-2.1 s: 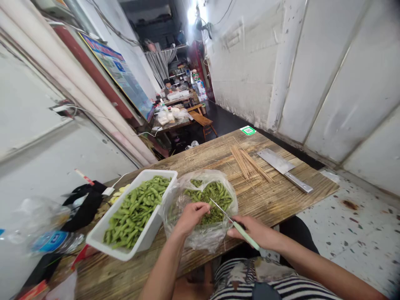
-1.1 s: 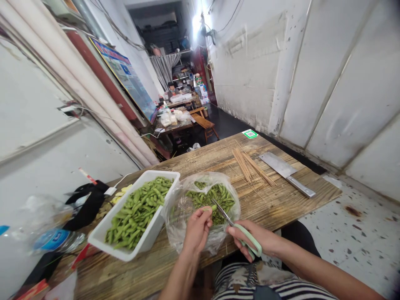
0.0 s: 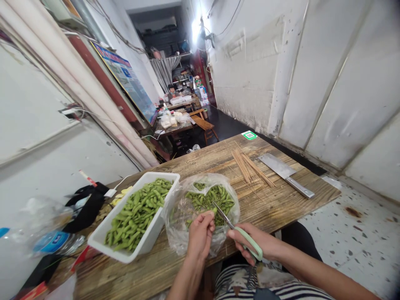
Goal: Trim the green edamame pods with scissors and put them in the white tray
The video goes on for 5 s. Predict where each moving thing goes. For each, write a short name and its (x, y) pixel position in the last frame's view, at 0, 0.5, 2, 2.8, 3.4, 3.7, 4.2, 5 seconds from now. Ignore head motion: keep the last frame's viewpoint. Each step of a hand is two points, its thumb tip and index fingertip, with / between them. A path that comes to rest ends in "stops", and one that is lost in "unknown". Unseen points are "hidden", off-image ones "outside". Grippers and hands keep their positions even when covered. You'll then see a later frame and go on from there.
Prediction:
green edamame pod: (213, 211) (207, 213) (185, 207) hidden hidden hidden hidden hidden
green edamame pod: hidden hidden hidden hidden (198, 204) (207, 211) (204, 212) (194, 208)
left hand: (215, 212)/(213, 213) (210, 211)/(207, 212) (188, 209)/(187, 204) (187, 225)/(187, 226) (200, 204)/(201, 203) (211, 211)/(211, 215) (210, 213)/(209, 216) (194, 207)/(191, 210)
right hand: (229, 232)/(235, 243) (230, 234)/(231, 237) (230, 235)/(234, 238) (230, 243)/(234, 242) (231, 238)/(234, 240) (230, 242)/(234, 243) (229, 238)/(231, 239) (230, 234)/(235, 238)

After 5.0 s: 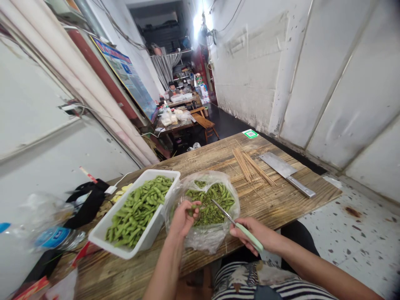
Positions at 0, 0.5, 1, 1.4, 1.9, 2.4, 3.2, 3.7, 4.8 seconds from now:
green edamame pod: hidden hidden (205, 200) (210, 210) (202, 208) (206, 209) hidden hidden hidden
left hand: (195, 205)/(192, 208) (203, 199)/(202, 199) (205, 205)/(203, 203) (213, 211)/(211, 215) (207, 208)/(205, 215) (206, 208)/(204, 214) (154, 197)/(154, 200) (137, 192)/(135, 192) (199, 212)/(200, 209)

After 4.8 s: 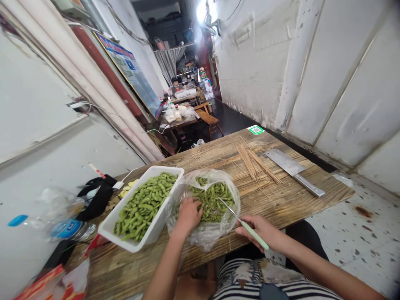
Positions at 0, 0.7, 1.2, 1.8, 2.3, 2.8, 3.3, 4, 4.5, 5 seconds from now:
left hand: (202, 208)/(203, 206) (214, 207)/(214, 206) (216, 209)/(215, 209) (212, 205)/(208, 209) (210, 206)/(205, 210) (221, 205)/(219, 210) (219, 206)/(219, 208) (215, 205)/(214, 209) (219, 207)/(217, 211) (220, 198)/(219, 199)
right hand: (235, 230)/(239, 231) (232, 234)/(235, 235) (230, 238)/(240, 239) (232, 232)/(233, 236) (232, 231)/(237, 235) (235, 230)/(238, 232) (234, 231)/(237, 236) (233, 231)/(236, 237) (232, 232)/(238, 236) (236, 226)/(239, 229)

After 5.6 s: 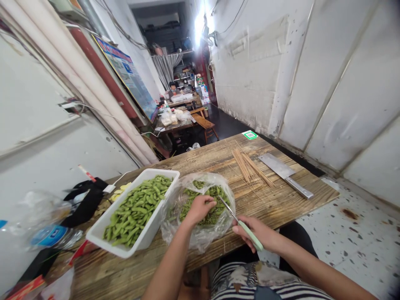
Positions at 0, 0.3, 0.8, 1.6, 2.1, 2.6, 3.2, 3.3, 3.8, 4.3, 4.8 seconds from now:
scissors with pale green handles: (240, 223) (235, 225) (234, 227) (236, 225) (236, 224) (233, 227) (245, 228) (246, 229) (241, 226) (233, 225) (235, 226)
green edamame pod: (212, 202) (209, 208) (210, 215) (206, 209) (211, 213) hidden hidden hidden hidden hidden hidden
green edamame pod: hidden hidden hidden hidden hidden hidden hidden hidden (211, 204) (211, 212) (208, 208)
left hand: (217, 203)/(216, 207) (216, 208)/(212, 215) (214, 214)/(208, 223) (209, 208)/(206, 210) (211, 212)/(206, 216) (152, 189)/(151, 182) (210, 203)/(214, 203) (217, 207)/(221, 206) (212, 207)/(211, 204) (215, 212)/(214, 212) (210, 208)/(206, 209)
right hand: (231, 228)/(235, 230) (229, 236)/(231, 234) (230, 240)/(233, 235) (229, 229)/(229, 235) (227, 227)/(229, 234) (227, 233)/(228, 236) (237, 231)/(248, 241) (239, 232)/(249, 242) (234, 231)/(240, 238) (226, 236)/(230, 234) (227, 231)/(229, 236)

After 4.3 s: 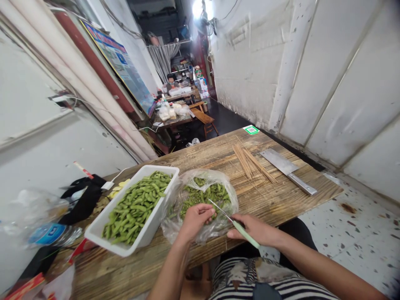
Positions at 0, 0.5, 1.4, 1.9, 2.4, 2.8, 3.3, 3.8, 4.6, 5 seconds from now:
scissors with pale green handles: (235, 223) (237, 225) (257, 230) (247, 228) (238, 227) (241, 223) (239, 223) (241, 228) (250, 227) (243, 227)
green edamame pod: hidden hidden (222, 205) (211, 208) (212, 211) (211, 207) (216, 208) hidden hidden hidden
left hand: (216, 210)/(215, 209) (211, 206)/(207, 207) (220, 209)/(221, 207) (215, 208)/(215, 210) (216, 212)/(216, 213) (212, 206)/(210, 209) (215, 207)/(217, 212) (134, 188)/(131, 188) (219, 207)/(221, 208) (220, 207)/(218, 209)
right hand: (228, 235)/(232, 232) (229, 230)/(230, 234) (251, 234)/(264, 246) (240, 235)/(249, 240) (230, 237)/(237, 237) (233, 227)/(239, 237) (229, 227)/(236, 235) (234, 237)/(245, 239) (243, 232)/(251, 238) (237, 235)/(242, 238)

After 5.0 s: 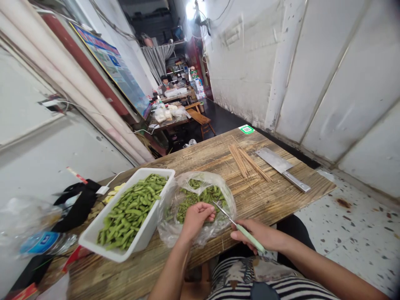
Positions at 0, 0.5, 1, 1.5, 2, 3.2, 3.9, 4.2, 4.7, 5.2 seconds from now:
scissors with pale green handles: (239, 227) (237, 227) (250, 221) (262, 221) (256, 218) (245, 227) (234, 240) (231, 239) (231, 249) (234, 248)
clear plastic bag of edamame: (197, 208) (197, 208) (197, 208) (192, 201) (199, 208) (211, 209) (206, 213) stops
green edamame pod: hidden hidden hidden hidden hidden hidden hidden (190, 218) (194, 229) (206, 231)
left hand: (216, 208)/(214, 210) (201, 203)/(199, 200) (185, 191)/(187, 190) (209, 191)/(208, 199) (242, 232)/(244, 223) (217, 241)/(217, 225) (190, 222)/(190, 225) (193, 218)/(193, 216) (195, 227)/(198, 229) (209, 234)/(208, 243)
right hand: (232, 235)/(238, 237) (230, 235)/(238, 238) (241, 225)/(243, 228) (252, 224)/(252, 226) (246, 221)/(242, 215) (241, 233)/(238, 216) (227, 255)/(230, 248) (224, 247)/(232, 251) (225, 262)/(223, 259) (228, 267)/(228, 254)

